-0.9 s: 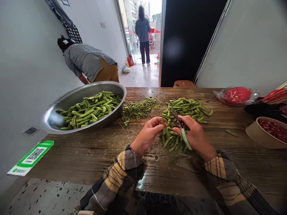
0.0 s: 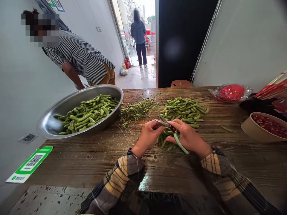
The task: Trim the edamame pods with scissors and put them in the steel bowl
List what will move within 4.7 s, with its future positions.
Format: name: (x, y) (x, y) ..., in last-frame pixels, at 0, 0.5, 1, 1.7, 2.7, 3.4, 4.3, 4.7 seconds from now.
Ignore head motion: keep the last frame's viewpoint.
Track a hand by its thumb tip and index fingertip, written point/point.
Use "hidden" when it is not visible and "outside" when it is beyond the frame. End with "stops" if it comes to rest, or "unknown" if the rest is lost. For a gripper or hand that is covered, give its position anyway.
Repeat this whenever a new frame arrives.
green-handled scissors: (174, 132) (175, 129) (175, 129) (178, 126) (176, 128) (174, 133) stops
left hand: (166, 128)/(166, 126) (160, 122)/(157, 122) (158, 122)/(156, 120) (157, 123)/(156, 124) (161, 125)/(163, 123) (164, 126)/(162, 126) (166, 128)/(162, 131) (162, 124)/(159, 126)
right hand: (167, 139)/(166, 124) (169, 134)/(168, 122) (168, 137)/(167, 121) (171, 130)/(170, 120) (169, 132)/(170, 121) (168, 140)/(166, 126) (168, 139)/(166, 127) (169, 137)/(167, 127)

